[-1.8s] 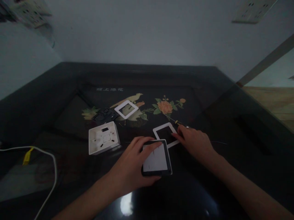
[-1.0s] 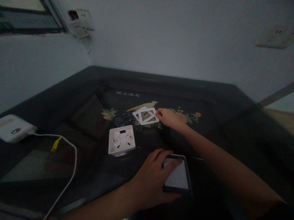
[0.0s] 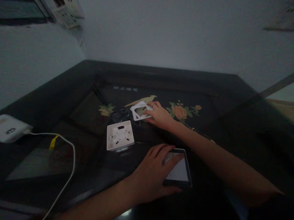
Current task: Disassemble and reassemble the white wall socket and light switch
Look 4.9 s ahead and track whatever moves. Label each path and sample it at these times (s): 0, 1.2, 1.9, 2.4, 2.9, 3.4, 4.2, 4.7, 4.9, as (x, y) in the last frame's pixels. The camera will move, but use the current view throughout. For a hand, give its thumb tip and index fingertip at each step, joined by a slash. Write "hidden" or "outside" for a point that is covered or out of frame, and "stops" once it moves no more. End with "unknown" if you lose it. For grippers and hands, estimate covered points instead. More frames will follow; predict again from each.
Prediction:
white square switch frame: (142, 112) (143, 108) stops
yellow and black screwdriver: (195, 130) (195, 130) (199, 132) (202, 133) (249, 161) (252, 172) (242, 166) (231, 158) (234, 160)
light switch body in white box: (177, 168) (176, 168) (176, 168) (181, 163) (183, 163) (187, 162) (184, 163) (186, 160) (182, 160)
left hand: (179, 196)/(183, 155) (180, 197)/(183, 156) (175, 191)/(181, 155) (181, 185)/(183, 143) (188, 181)/(189, 145) (195, 184)/(190, 144) (192, 183)/(190, 145) (195, 181)/(195, 146) (191, 179)/(191, 150)
right hand: (145, 118)/(144, 113) (148, 115)/(147, 109) (184, 120)/(179, 117) (207, 138)/(205, 134) (260, 154)/(250, 153) (261, 169)/(256, 166) (253, 164)/(246, 160) (242, 152)/(236, 152) (247, 157)/(241, 156)

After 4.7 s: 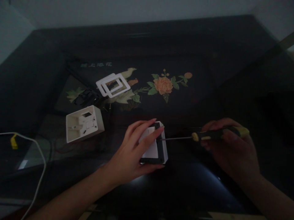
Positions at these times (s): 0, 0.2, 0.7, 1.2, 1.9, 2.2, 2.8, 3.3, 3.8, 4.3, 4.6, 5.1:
yellow and black screwdriver: (207, 136) (211, 139) (219, 149) (207, 138) (207, 139) (202, 135) (200, 132) (201, 136) (198, 140) (192, 142) (188, 140) (185, 139)
light switch body in white box: (153, 144) (151, 143) (152, 145) (150, 142) (148, 140) (147, 137) (147, 137) (147, 140) (146, 139) (146, 138) stops
left hand: (162, 163)/(163, 127) (161, 161)/(162, 131) (162, 162)/(163, 134) (160, 161)/(160, 136) (157, 155)/(156, 125) (156, 152)/(153, 117) (153, 150)/(153, 119) (154, 155)/(157, 121) (154, 154)/(157, 123) (156, 157)/(155, 120) (155, 152)/(154, 120) (154, 150)/(154, 121)
right hand: (221, 129)/(214, 129) (226, 136)/(219, 133) (232, 153)/(224, 145) (219, 136)/(212, 135) (220, 136)/(212, 132) (210, 132)/(203, 129) (200, 136)/(198, 128) (203, 140)/(201, 136) (197, 145)/(188, 138) (196, 147)/(184, 140) (186, 145)/(181, 139) (184, 139)/(179, 136)

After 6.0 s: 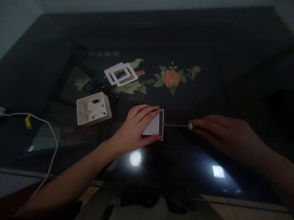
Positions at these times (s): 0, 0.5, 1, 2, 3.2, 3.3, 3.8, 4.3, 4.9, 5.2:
yellow and black screwdriver: (194, 126) (191, 129) (192, 131) (205, 136) (206, 131) (206, 132) (201, 129) (205, 129) (215, 118) (215, 120)
light switch body in white box: (151, 125) (151, 125) (151, 125) (157, 129) (156, 128) (156, 128) (156, 126) (156, 126) (161, 137) (161, 135)
white switch rocker cover: (155, 125) (155, 125) (155, 125) (155, 125) (155, 125) (155, 125) (155, 125) (155, 125) (166, 138) (168, 139)
left hand: (161, 137)/(160, 111) (161, 138)/(161, 110) (160, 149)/(160, 108) (162, 143)/(167, 110) (162, 145)/(165, 113) (162, 145)/(165, 113) (164, 143)/(166, 117) (163, 143)/(165, 118) (171, 152)/(175, 128) (173, 151)/(178, 131)
right hand: (199, 130)/(191, 124) (190, 132)/(186, 127) (191, 134)/(185, 130) (209, 139)/(197, 131) (217, 135)/(203, 127) (230, 138)/(205, 129) (201, 129)/(191, 124) (203, 131)/(196, 125) (213, 122)/(208, 116) (213, 123)/(204, 117)

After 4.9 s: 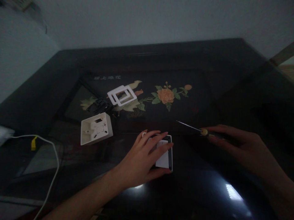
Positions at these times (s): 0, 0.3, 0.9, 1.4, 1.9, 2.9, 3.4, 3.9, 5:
yellow and black screwdriver: (208, 133) (207, 135) (206, 138) (204, 139) (192, 185) (201, 154) (218, 138) (203, 154) hidden
light switch body in white box: (160, 154) (159, 152) (157, 152) (157, 152) (157, 152) (161, 144) (168, 153) (166, 150) (159, 146)
white switch rocker cover: (163, 156) (164, 156) (147, 112) (150, 113) (150, 116) stops
left hand: (169, 170)/(172, 144) (171, 168)/(175, 147) (149, 109)/(153, 109) (154, 120)/(160, 119) (165, 129)/(174, 131) (156, 143)/(159, 135) (157, 142)/(163, 133) (162, 143)/(168, 135) (166, 167)/(163, 129)
right hand: (206, 137)/(201, 131) (206, 138)/(198, 132) (204, 141)/(197, 135) (202, 141)/(196, 136) (189, 181)/(174, 191) (201, 152)/(188, 146) (213, 137)/(203, 149) (199, 152)/(184, 153) unknown

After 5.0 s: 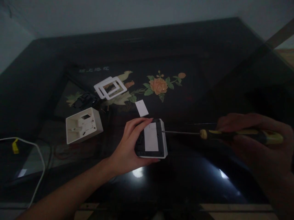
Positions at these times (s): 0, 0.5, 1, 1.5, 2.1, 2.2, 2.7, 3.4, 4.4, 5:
yellow and black screwdriver: hidden (219, 145) (217, 147) (204, 136) (202, 115) (199, 113) (196, 116) (197, 117) (203, 120) (203, 120)
white switch rocker cover: (151, 137) (151, 137) (151, 137) (151, 137) (151, 137) (151, 137) (149, 143) (127, 120) (132, 111) (139, 108)
left hand: (159, 159)/(153, 121) (158, 152)/(154, 121) (156, 152)/(155, 124) (155, 156)/(157, 130) (156, 156)/(157, 128) (156, 158)/(159, 130) (152, 152)/(159, 135) (133, 123)/(125, 101) (137, 113)/(138, 103) (145, 111)/(149, 102)

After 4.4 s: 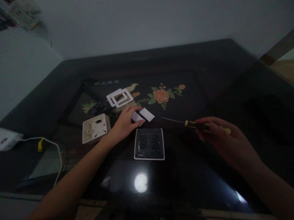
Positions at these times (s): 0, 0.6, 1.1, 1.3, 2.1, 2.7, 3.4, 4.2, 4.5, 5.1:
yellow and black screwdriver: (196, 125) (196, 124) (202, 115) (198, 103) (179, 121) (165, 127) (155, 120) (154, 124) (155, 119) (155, 121)
white switch rocker cover: (137, 117) (143, 115) (140, 115) stops
left hand: (142, 119)/(142, 110) (148, 117)/(152, 110) (144, 131)/(150, 130) (146, 134)/(154, 131) (145, 134)/(152, 131) (144, 133)/(152, 131) (141, 130)/(148, 127) stops
right hand: (205, 123)/(196, 124) (201, 125)/(197, 123) (204, 116)/(211, 112) (202, 96)/(216, 83) (178, 121)/(185, 112) (164, 133)/(161, 130) (147, 121)/(148, 108) (152, 130)/(150, 115) (162, 119)/(145, 103) (165, 119)/(145, 101)

